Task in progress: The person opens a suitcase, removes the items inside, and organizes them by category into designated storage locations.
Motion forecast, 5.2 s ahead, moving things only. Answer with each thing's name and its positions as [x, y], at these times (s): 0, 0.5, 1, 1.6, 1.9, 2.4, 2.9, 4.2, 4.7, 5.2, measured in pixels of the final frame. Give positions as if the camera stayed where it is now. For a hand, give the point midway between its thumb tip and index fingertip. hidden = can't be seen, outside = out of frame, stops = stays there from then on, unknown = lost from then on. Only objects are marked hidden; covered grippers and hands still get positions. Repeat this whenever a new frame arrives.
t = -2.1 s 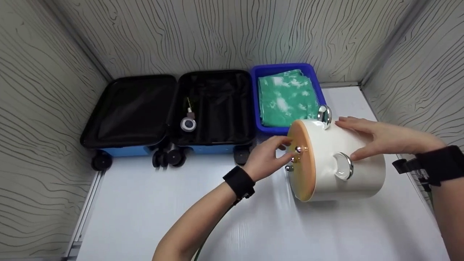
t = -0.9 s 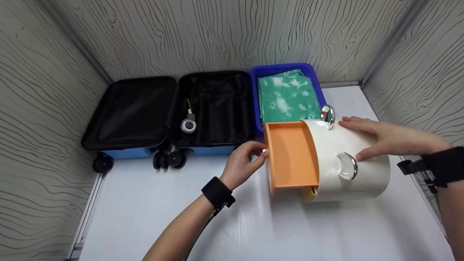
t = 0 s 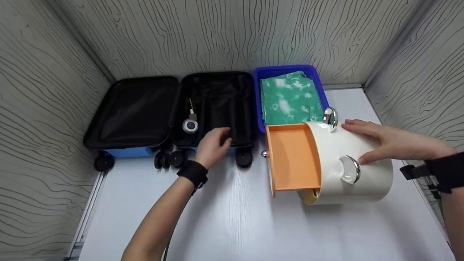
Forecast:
round jar with blue and white lid: [190, 126] hidden hidden hidden hidden [207, 115] [251, 103] [297, 157] stops
left hand: [236, 140] [206, 129] [202, 130] [194, 134] [196, 137] [212, 126] [256, 111] [302, 164] [280, 140] [272, 161]

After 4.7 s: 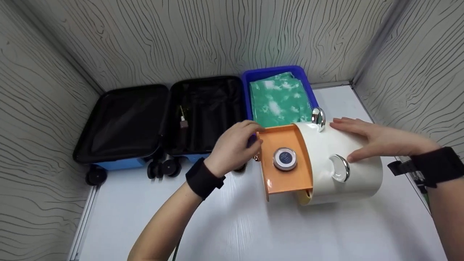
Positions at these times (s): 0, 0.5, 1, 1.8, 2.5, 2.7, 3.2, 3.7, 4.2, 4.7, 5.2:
orange drawer: [285, 159] [283, 159] [288, 158] [303, 159] stops
yellow drawer: [303, 197] [303, 197] [303, 197] [303, 197] [303, 197] [303, 197] [295, 172] [290, 166] [280, 164] [276, 166] [277, 167]
left hand: [270, 143] [264, 165] [273, 163] [303, 161] [295, 168] [295, 170] [297, 170] [289, 170] [267, 172] [260, 174] [236, 152]

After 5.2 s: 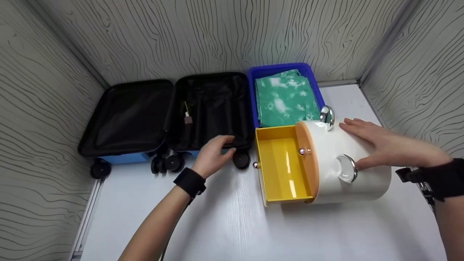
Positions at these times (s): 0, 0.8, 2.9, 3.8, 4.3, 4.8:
small brown cosmetic bottle with white cap: [188, 119] [188, 119] hidden hidden [236, 111] [285, 141]
left hand: [240, 149] [199, 128] unknown

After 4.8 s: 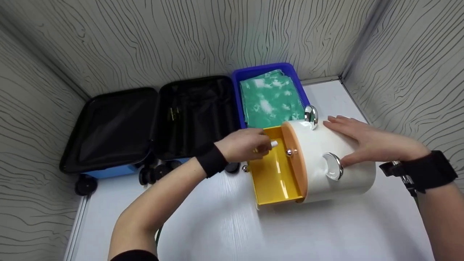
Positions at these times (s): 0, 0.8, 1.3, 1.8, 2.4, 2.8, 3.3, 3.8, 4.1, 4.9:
yellow drawer: [273, 170] [273, 170] [273, 170] [273, 170] [273, 170] [271, 167] [277, 165] [285, 165] [290, 169] [291, 170]
small brown cosmetic bottle with white cap: [270, 146] [280, 169] [280, 170] [275, 172] [275, 172] [275, 172] [275, 172] hidden hidden hidden
left hand: [272, 159] [281, 178] [282, 181] [269, 161] [252, 175] [254, 175] [267, 172] [285, 170] [292, 169] [285, 175]

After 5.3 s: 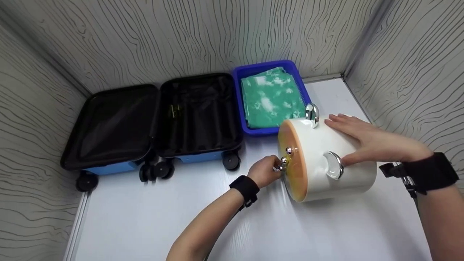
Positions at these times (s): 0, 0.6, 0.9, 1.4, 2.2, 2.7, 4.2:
gray-green drawer: [284, 176] [282, 170] [276, 170] [269, 171] stops
left hand: [286, 176] [282, 176] [268, 177] [252, 180] [214, 140] [195, 130] [192, 121]

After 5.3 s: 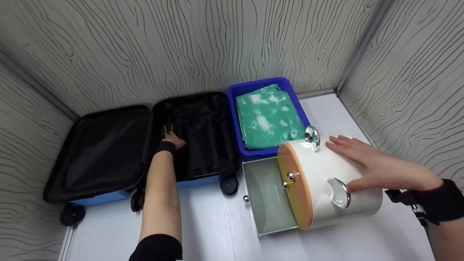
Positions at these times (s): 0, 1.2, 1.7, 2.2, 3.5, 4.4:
gold lipstick tube: [168, 130] [169, 136] hidden hidden [274, 197] [272, 198]
left hand: [183, 142] [188, 158] [181, 153] [185, 154] [274, 198] [273, 199]

